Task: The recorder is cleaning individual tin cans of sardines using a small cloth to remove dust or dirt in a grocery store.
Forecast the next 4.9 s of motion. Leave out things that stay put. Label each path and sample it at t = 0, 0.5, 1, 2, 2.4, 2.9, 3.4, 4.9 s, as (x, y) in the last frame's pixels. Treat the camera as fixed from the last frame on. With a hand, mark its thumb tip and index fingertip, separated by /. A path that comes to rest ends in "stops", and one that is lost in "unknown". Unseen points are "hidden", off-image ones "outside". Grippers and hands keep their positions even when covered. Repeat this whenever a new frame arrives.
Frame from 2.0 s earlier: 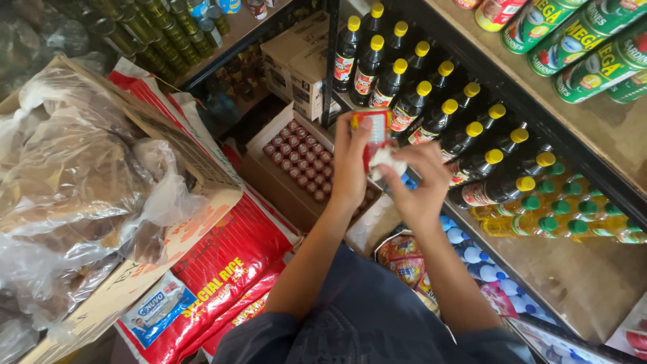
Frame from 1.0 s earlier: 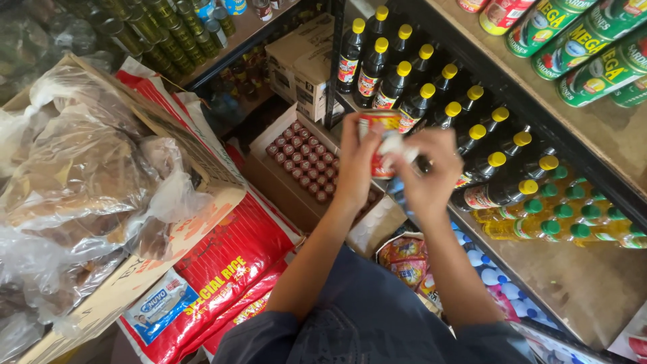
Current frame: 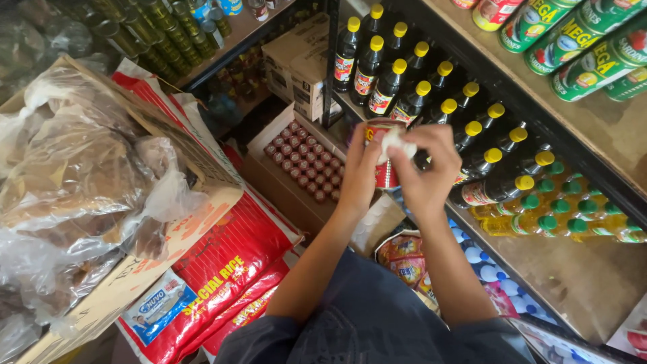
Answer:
red sardine can: (384, 155) (392, 160) (391, 161) (387, 166) (394, 165) (391, 162) (392, 154) (382, 152)
small white cloth: (396, 145) (403, 135) (405, 135) (406, 144) (411, 136) (410, 140) (411, 128) (400, 140)
left hand: (384, 133)/(387, 122) (381, 136)/(390, 125) (385, 136)/(396, 131) (385, 143)/(391, 137) (397, 145)/(396, 134) (395, 143)/(397, 134) (396, 132)/(405, 120) (384, 128)/(391, 121)
right hand: (386, 146)/(400, 140) (394, 137)/(408, 131) (394, 136)/(409, 129) (397, 147)/(412, 139) (402, 139)/(417, 133) (401, 143)/(413, 136) (400, 132)/(417, 126) (390, 146)/(404, 139)

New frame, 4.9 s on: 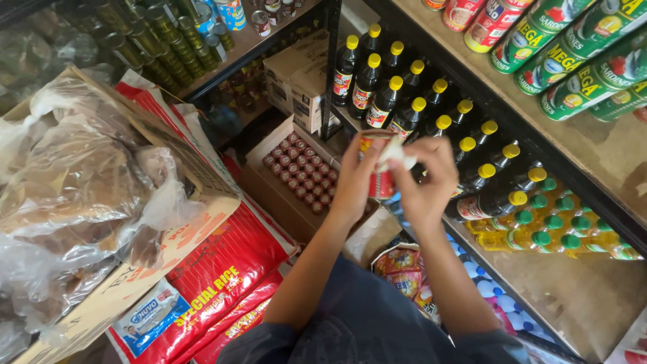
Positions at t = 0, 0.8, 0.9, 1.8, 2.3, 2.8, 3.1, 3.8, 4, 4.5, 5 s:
red sardine can: (378, 165) (383, 155) (390, 163) (390, 172) (395, 177) (389, 171) (377, 158) (385, 162) (375, 153) stops
small white cloth: (396, 154) (397, 150) (406, 139) (409, 150) (414, 149) (406, 149) (387, 179) (398, 152) (386, 175) stops
left hand: (381, 142)/(387, 135) (378, 131)/(386, 126) (391, 143)/(400, 134) (391, 151)/(398, 140) (397, 157)/(402, 148) (391, 156)/(394, 145) (381, 142)/(379, 131) (387, 140)/(394, 130) (374, 133)/(375, 124) (376, 139)/(378, 131) (366, 133)/(366, 127)
right hand: (386, 159)/(400, 153) (389, 154)/(403, 148) (397, 143)/(410, 136) (400, 153)/(415, 146) (404, 152)/(419, 148) (399, 153)/(411, 146) (381, 179)/(396, 171) (390, 157)/(406, 149) (379, 177)/(393, 169) stops

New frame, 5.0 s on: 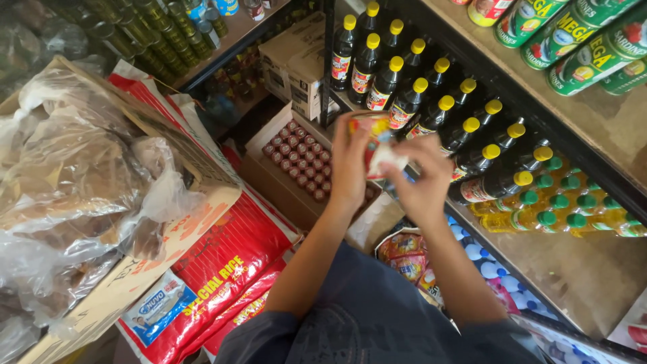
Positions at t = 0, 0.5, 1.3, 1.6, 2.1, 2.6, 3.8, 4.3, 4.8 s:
red sardine can: (372, 146) (381, 143) (372, 138) (388, 152) (381, 142) (379, 140) (372, 144) (381, 146) (386, 147)
small white cloth: (386, 160) (393, 150) (388, 166) (408, 128) (399, 118) (394, 126) (390, 158) (396, 137) (401, 129)
left hand: (364, 121)/(365, 114) (377, 118)/(377, 109) (374, 115)/(375, 106) (389, 132)/(395, 117) (369, 117)/(383, 113) (372, 120)/(380, 112) (363, 124)/(371, 115) (371, 124)/(379, 119) (379, 126)/(393, 120)
right hand: (378, 163)/(392, 153) (385, 151)/(400, 145) (380, 168)/(392, 158) (400, 131)/(412, 124) (392, 122)/(405, 114) (387, 130)/(399, 121) (382, 160)/(395, 152) (388, 141)/(403, 133) (391, 134)/(406, 126)

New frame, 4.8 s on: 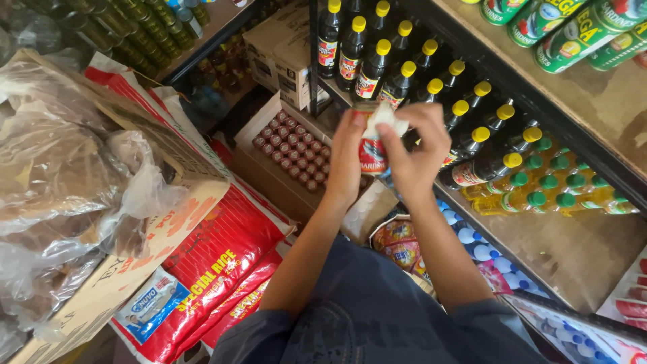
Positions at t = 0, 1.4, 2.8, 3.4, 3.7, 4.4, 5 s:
red sardine can: (372, 140) (370, 137) (369, 135) (396, 141) (374, 121) (376, 131) (358, 117)
small white cloth: (386, 120) (380, 133) (380, 131) (415, 117) (386, 142) (387, 115) (367, 149)
left hand: (364, 118)/(378, 111) (356, 117)/(364, 109) (362, 110)/(369, 105) (395, 118)/(402, 111) (368, 103)/(370, 98) (371, 112)/(382, 102) (351, 100)/(355, 90)
right hand: (376, 126)/(391, 118) (381, 135)/(388, 127) (378, 137)/(388, 125) (410, 126)/(422, 115) (381, 147)/(393, 137) (381, 126)/(394, 113) (364, 154)/(375, 142)

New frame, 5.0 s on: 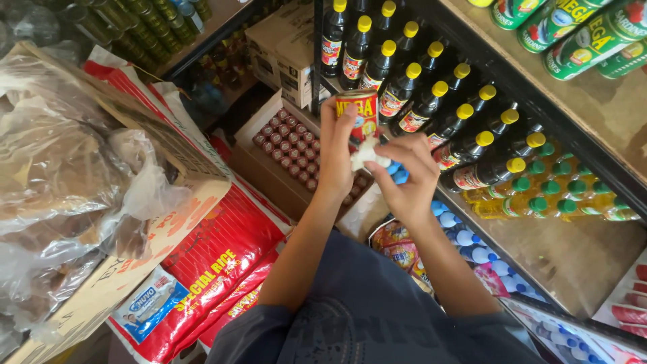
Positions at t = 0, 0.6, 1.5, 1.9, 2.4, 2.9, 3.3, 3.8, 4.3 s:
red sardine can: (359, 123) (368, 134) (362, 135) (365, 138) (360, 137) (355, 137) (357, 140) (354, 138) (361, 131)
small white cloth: (367, 156) (374, 152) (369, 168) (373, 166) (367, 170) (365, 167) (367, 163) stops
left hand: (352, 107)/(357, 96) (365, 112)/(370, 105) (359, 116)/(366, 107) (358, 119)/(364, 108) (352, 117)/(363, 109) (347, 122)/(356, 114) (349, 120)/(357, 109) stops
right hand: (364, 162)/(375, 149) (371, 157)/(382, 145) (366, 172)/(377, 163) (370, 172)/(379, 160) (365, 176)/(375, 166) (362, 174)/(372, 162) (364, 169)/(374, 156) (363, 172)/(375, 161) (367, 169)/(379, 159)

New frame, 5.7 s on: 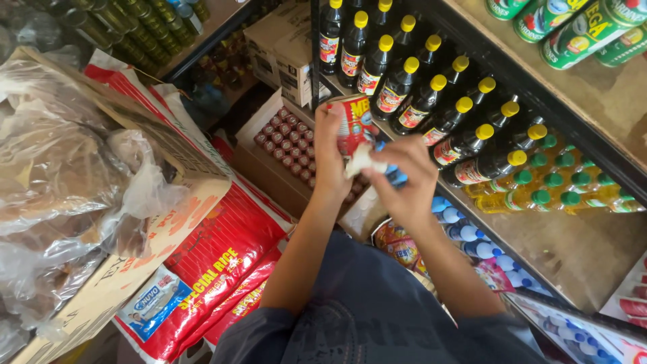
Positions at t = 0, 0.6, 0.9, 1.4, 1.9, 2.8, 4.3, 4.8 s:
red sardine can: (353, 126) (364, 132) (370, 142) (382, 155) (367, 149) (368, 146) stops
small white cloth: (363, 162) (373, 160) (382, 142) (429, 102) (385, 150) (364, 149) (364, 164) (382, 146)
left hand: (338, 106)/(346, 101) (353, 112)/(360, 105) (363, 117)/(374, 114) (402, 162)/(388, 117) (393, 160)/(375, 123) (394, 163)/(376, 124) (390, 153)/(371, 120) (382, 156)/(370, 119)
right hand: (361, 168)/(371, 157) (368, 164)/(382, 154) (377, 149)/(391, 138) (423, 108)/(439, 97) (395, 145)/(396, 146) (372, 141)/(371, 141) (367, 159)/(364, 159) (384, 142)/(388, 142)

